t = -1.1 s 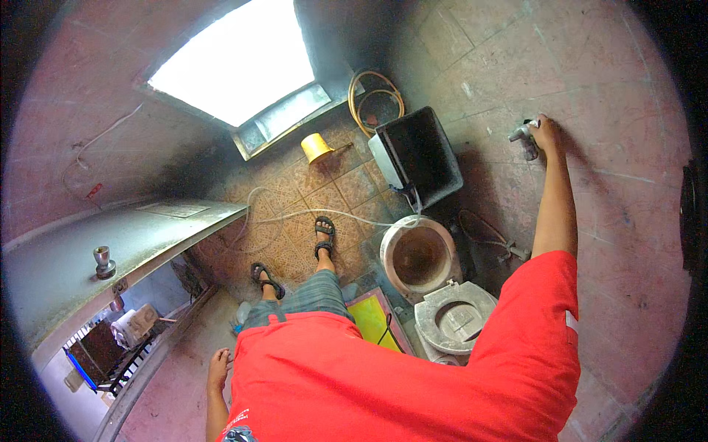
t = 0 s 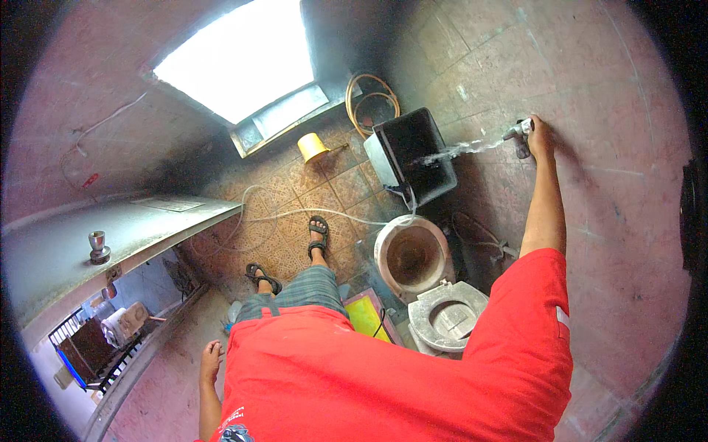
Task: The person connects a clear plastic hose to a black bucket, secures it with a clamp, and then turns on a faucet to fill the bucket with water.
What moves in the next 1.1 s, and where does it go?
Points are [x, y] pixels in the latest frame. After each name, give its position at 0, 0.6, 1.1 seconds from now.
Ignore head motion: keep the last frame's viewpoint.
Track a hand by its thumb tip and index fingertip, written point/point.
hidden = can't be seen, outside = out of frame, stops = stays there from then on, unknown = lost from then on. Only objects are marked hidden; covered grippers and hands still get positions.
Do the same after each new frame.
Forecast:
right hand: [533, 129]/[532, 115] [529, 134]/[540, 119] [369, 224]/[373, 210]

